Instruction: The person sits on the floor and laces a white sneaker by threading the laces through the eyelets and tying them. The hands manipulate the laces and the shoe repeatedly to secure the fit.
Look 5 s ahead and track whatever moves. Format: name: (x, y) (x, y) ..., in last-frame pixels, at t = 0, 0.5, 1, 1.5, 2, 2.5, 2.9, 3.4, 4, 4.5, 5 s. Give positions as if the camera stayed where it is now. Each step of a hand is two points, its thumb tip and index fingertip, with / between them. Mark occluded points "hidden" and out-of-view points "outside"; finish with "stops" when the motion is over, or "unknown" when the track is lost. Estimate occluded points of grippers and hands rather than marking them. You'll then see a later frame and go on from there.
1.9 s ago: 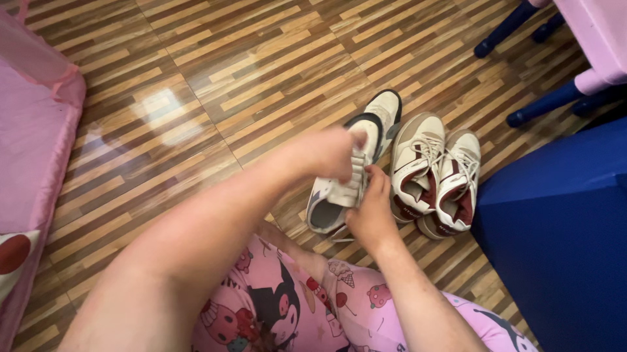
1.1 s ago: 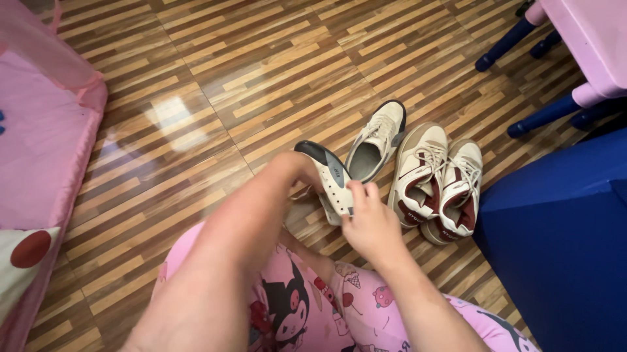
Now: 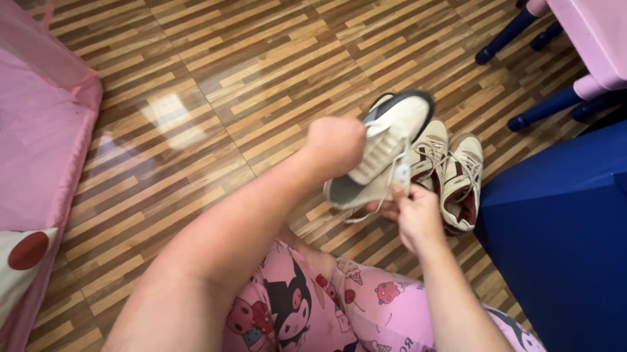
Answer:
white sneaker with black toe trim: (380, 152) (322, 157) (350, 181) (361, 187) stops
white shoelace: (392, 156) (334, 169) (361, 182) (366, 202) (366, 174) (363, 163) (366, 126) (347, 173) (368, 178) stops
left hand: (352, 144)/(351, 144) (317, 138)/(317, 137) (341, 172)/(338, 172) (339, 183)/(340, 182) (348, 203)/(338, 192) (340, 161)/(346, 163) (338, 111)/(362, 87) (348, 160)/(354, 162) (353, 172)/(355, 171) (355, 177)/(362, 175) (358, 179)/(360, 164)
right hand: (394, 184)/(383, 189) (331, 213)/(332, 200) (358, 243)/(348, 221) (363, 267)/(359, 248) (373, 195)/(387, 189) (383, 198)/(380, 189) (381, 201)/(382, 194) (365, 205)/(363, 186) (364, 203)/(367, 188) (363, 189)/(370, 179) (366, 187)/(371, 179)

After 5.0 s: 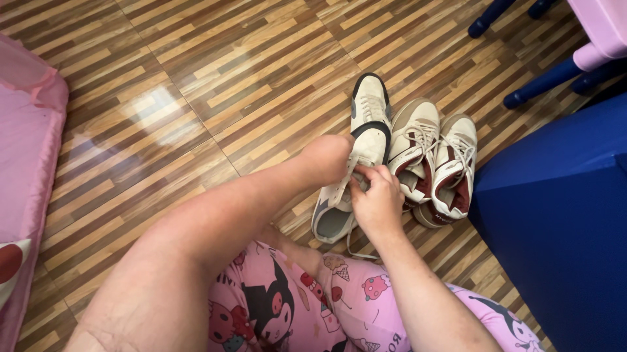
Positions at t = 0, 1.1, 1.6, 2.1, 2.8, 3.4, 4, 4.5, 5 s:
white shoelace: (358, 165) (362, 164) (362, 169) (408, 188) (475, 204) (360, 173) (361, 175) (359, 172) (359, 169)
left hand: (344, 170)/(345, 153) (347, 163)/(354, 155) (357, 172)/(354, 149) (353, 203)/(338, 186) (354, 205)/(334, 200) (350, 160)/(341, 167) (348, 165)/(350, 163) (347, 168)/(349, 165) (352, 165)/(351, 164)
right hand: (352, 178)/(356, 169) (352, 180)/(358, 169) (363, 174)/(365, 174) (464, 205)/(461, 208) (534, 215)/(534, 212) (353, 181)/(361, 176) (355, 179)/(360, 176) (353, 177)/(358, 171) (358, 182)/(356, 184)

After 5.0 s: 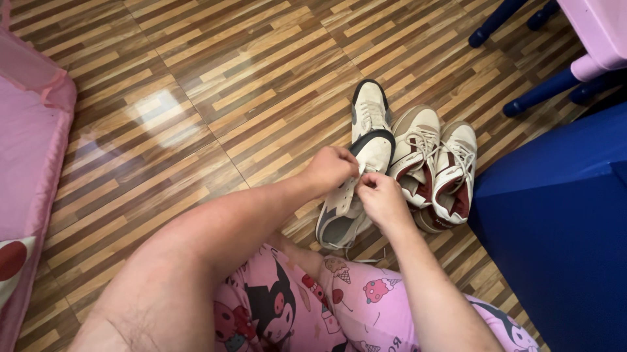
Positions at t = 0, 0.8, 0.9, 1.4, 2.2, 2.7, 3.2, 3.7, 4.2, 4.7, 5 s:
white sneaker with black toe trim: (352, 190) (349, 199) (349, 203) (352, 203) (356, 204) (356, 200) (355, 199) stops
white shoelace: (362, 174) (366, 214) (372, 202) (401, 182) (412, 143) (473, 99) (415, 159) (356, 183) stops
left hand: (354, 170)/(354, 169) (372, 212)/(359, 211) (374, 196)/(362, 205) (401, 182)/(397, 190) (420, 149)/(419, 154) (490, 87)/(493, 95) (413, 164)/(399, 167) (339, 183)/(336, 179) (345, 179)/(344, 182) (346, 185)/(345, 184) (349, 190)/(351, 185)
right hand: (360, 187)/(358, 189) (367, 226)/(357, 225) (358, 243)/(343, 227) (364, 212)/(350, 212) (363, 207)/(360, 192) (358, 207)/(356, 192) (361, 211)/(358, 197) (361, 208)/(357, 191) (361, 210)/(357, 193) (347, 212)/(343, 203) (373, 202)/(384, 192)

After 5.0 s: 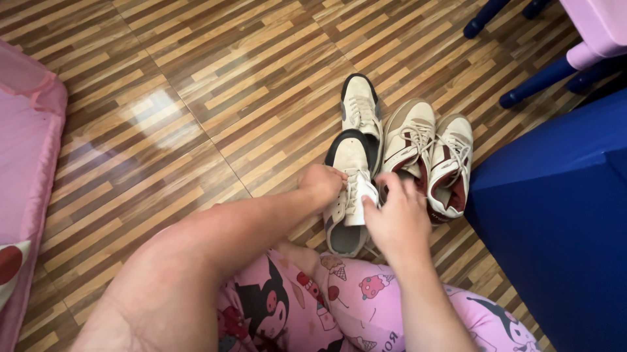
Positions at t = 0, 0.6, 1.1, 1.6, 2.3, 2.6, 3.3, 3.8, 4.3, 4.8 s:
left hand: (345, 186)/(347, 181) (348, 182)/(348, 180) (341, 176)/(344, 180) (351, 174)/(352, 177) (354, 176)/(351, 180) (353, 177)/(351, 180) (351, 179)/(353, 177) (355, 189)/(356, 181) (356, 181)/(352, 178) (351, 172)/(351, 173)
right hand: (367, 199)/(378, 188) (359, 183)/(359, 175) (360, 180)/(359, 174) (358, 178)/(359, 175) (359, 181)/(363, 178) (362, 180)/(362, 175) (362, 176)/(364, 167) (364, 175)/(362, 168) (365, 176)/(361, 168) (364, 175)/(365, 171)

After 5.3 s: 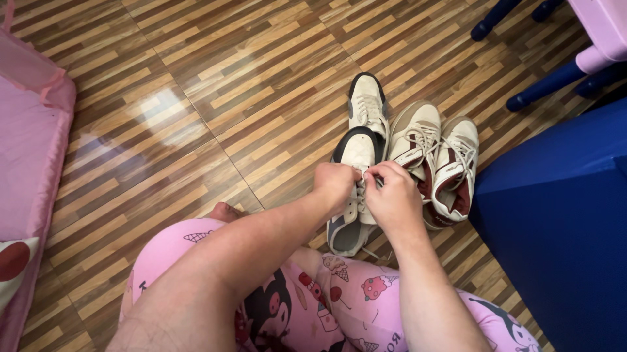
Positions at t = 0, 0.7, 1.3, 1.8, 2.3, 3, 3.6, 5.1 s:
white shoelace: (362, 177) (428, 173) (364, 176) (361, 179) (378, 181) (385, 180) (361, 162) (375, 174)
left hand: (358, 173)/(357, 174) (351, 184)/(341, 183) (344, 200)/(340, 194) (329, 193)/(330, 189) (333, 189)/(331, 186) (364, 200)/(379, 196) (347, 104)/(348, 97) (350, 174)/(352, 162)
right hand: (367, 174)/(370, 172) (545, 159)/(542, 156) (372, 174)/(379, 166) (367, 186)/(374, 182) (393, 185)/(393, 187) (398, 185)/(394, 179) (399, 189)/(389, 187) (390, 163)/(385, 163)

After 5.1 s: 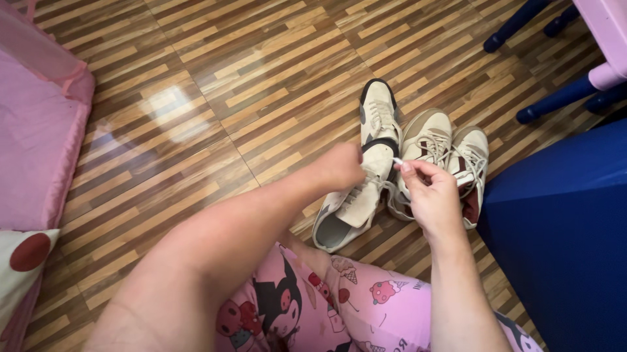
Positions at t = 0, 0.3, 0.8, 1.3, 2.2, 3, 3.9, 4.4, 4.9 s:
white shoelace: (386, 176) (379, 181) (370, 183) (371, 186) (371, 185) (381, 189) (430, 244) (418, 221) (373, 185)
left hand: (360, 175)/(362, 163) (355, 182)/(358, 167) (345, 186)/(345, 174) (356, 195)/(348, 187) (362, 198)/(356, 190) (356, 196)/(349, 185) (363, 189)/(354, 176) (370, 205)/(398, 196) (353, 208)/(348, 187)
right hand: (401, 165)/(397, 165) (388, 175)/(386, 176) (372, 191)/(374, 191) (377, 187)/(378, 188) (375, 186)/(376, 187) (393, 194)/(393, 192) (502, 308)/(495, 317) (470, 206)/(462, 201) (378, 188)/(379, 185)

